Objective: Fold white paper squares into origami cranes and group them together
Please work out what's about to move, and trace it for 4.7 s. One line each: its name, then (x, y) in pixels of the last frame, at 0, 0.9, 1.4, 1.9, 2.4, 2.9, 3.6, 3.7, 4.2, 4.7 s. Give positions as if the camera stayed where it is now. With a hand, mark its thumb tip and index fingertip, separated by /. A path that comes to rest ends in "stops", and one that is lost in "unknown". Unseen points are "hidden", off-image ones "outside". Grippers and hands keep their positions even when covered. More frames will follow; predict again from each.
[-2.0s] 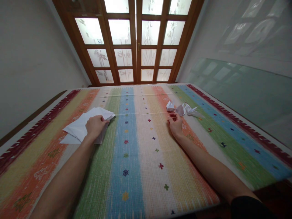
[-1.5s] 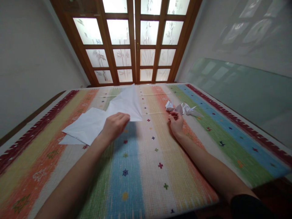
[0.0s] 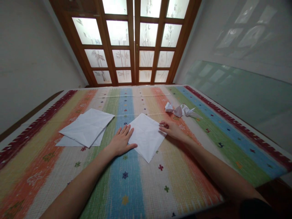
white paper square: (146, 136) (145, 140) (144, 142) (149, 139) (147, 125) (146, 136) (146, 133) (147, 131) (147, 136) (147, 138)
left hand: (136, 145)/(134, 129) (121, 130)/(124, 121) (140, 151)/(142, 136) (138, 152)/(142, 140) (135, 134)/(133, 138) (137, 138)/(134, 138) (133, 131)/(131, 134) (132, 130)/(130, 132) stops
right hand: (159, 128)/(158, 127) (160, 140)/(156, 140) (150, 149)/(144, 135) (156, 139)/(152, 127) (159, 123)/(156, 125) (158, 125)/(160, 127) (159, 124)/(162, 129) (160, 124)/(162, 128) (159, 126)/(160, 127) (159, 129)/(160, 129)

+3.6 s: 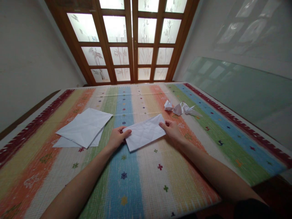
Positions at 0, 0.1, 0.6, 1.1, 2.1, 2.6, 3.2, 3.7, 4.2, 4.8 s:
white paper square: (145, 133) (145, 131) (146, 135) (146, 137) (145, 139) (144, 136) (143, 138) (144, 140) (143, 141) (142, 142)
left hand: (132, 130)/(130, 133) (130, 129)/(128, 132) (130, 130)/(128, 132) (128, 130)/(127, 130) (127, 128)/(123, 126) (128, 127)/(127, 129) (128, 128)/(127, 131) stops
right hand: (158, 123)/(161, 127) (159, 123)/(161, 127) (158, 125)/(159, 126) (158, 128)/(159, 128) (158, 128)/(158, 131) (159, 127)/(159, 130) (156, 127)/(155, 126) (138, 131)/(137, 129) (135, 130)/(135, 129) (136, 129)/(139, 132)

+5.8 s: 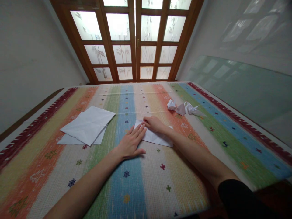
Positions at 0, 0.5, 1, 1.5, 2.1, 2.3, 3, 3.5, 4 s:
white paper square: (152, 134) (151, 134) (154, 132) (154, 132) (154, 133) (154, 132) (142, 131) (140, 129) (140, 128)
left hand: (147, 150)/(146, 131) (149, 155)/(147, 132) (150, 155)/(145, 131) (147, 153)/(142, 130) (143, 152)/(138, 129) (143, 152)/(139, 129) (145, 144)/(145, 145) (144, 134)/(141, 140) (144, 135)/(144, 131)
right hand: (143, 123)/(145, 125) (145, 124)/(145, 120) (149, 146)/(141, 141) (168, 151)/(158, 147) (177, 154)/(168, 150) (168, 147)/(162, 144) (153, 145)/(150, 144) (157, 135)/(156, 133) (156, 134)/(155, 134)

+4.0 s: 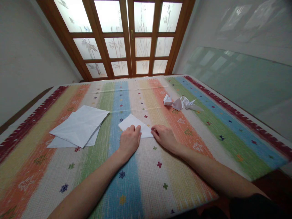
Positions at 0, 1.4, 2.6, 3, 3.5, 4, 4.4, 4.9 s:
left hand: (139, 133)/(140, 129) (138, 131)/(136, 136) (138, 133)/(145, 128) (138, 134)/(143, 126) (134, 140)/(137, 127) (133, 139)/(135, 137) (139, 145)/(136, 140) (140, 164)/(138, 140)
right hand: (152, 131)/(151, 131) (154, 131)/(156, 134) (153, 130)/(156, 133) (155, 132)/(154, 133) (151, 139)/(143, 136) (150, 139)/(143, 137) (150, 139)/(143, 136) (154, 140)/(148, 136)

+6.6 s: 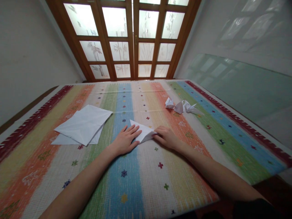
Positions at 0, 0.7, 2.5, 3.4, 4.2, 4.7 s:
white paper square: (142, 132) (144, 133) (142, 128) (142, 126) (143, 124) (147, 126)
right hand: (153, 136)/(153, 138) (155, 130)/(158, 130) (142, 132)/(139, 122) (142, 132)/(143, 123) (145, 126)/(152, 112) (144, 127)/(150, 117)

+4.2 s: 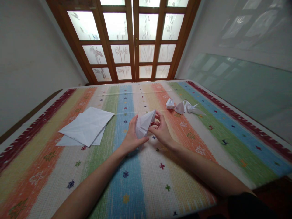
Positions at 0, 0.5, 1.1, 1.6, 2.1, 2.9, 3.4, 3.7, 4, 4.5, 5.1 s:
white paper square: (144, 125) (148, 127) (146, 132) (146, 137) (147, 137) (147, 130) (149, 129) (148, 130) (146, 130) stops
left hand: (149, 138)/(139, 116) (152, 142)/(142, 117) (142, 135)/(141, 119) (137, 139)/(145, 132) (144, 141)/(146, 131) (144, 148)/(142, 124) (148, 146)/(145, 123) (147, 143)/(145, 122) (146, 141)/(144, 121) (146, 136)/(142, 120) (143, 141)/(143, 140)
right hand: (146, 127)/(153, 113) (145, 128)/(151, 118) (150, 129)/(147, 126) (155, 134)/(145, 133) (152, 144)/(152, 140) (155, 137)/(152, 128) (157, 131)/(160, 125) (155, 132)/(153, 132) (150, 137)/(147, 136) (149, 141)/(149, 142) (151, 141)/(148, 136)

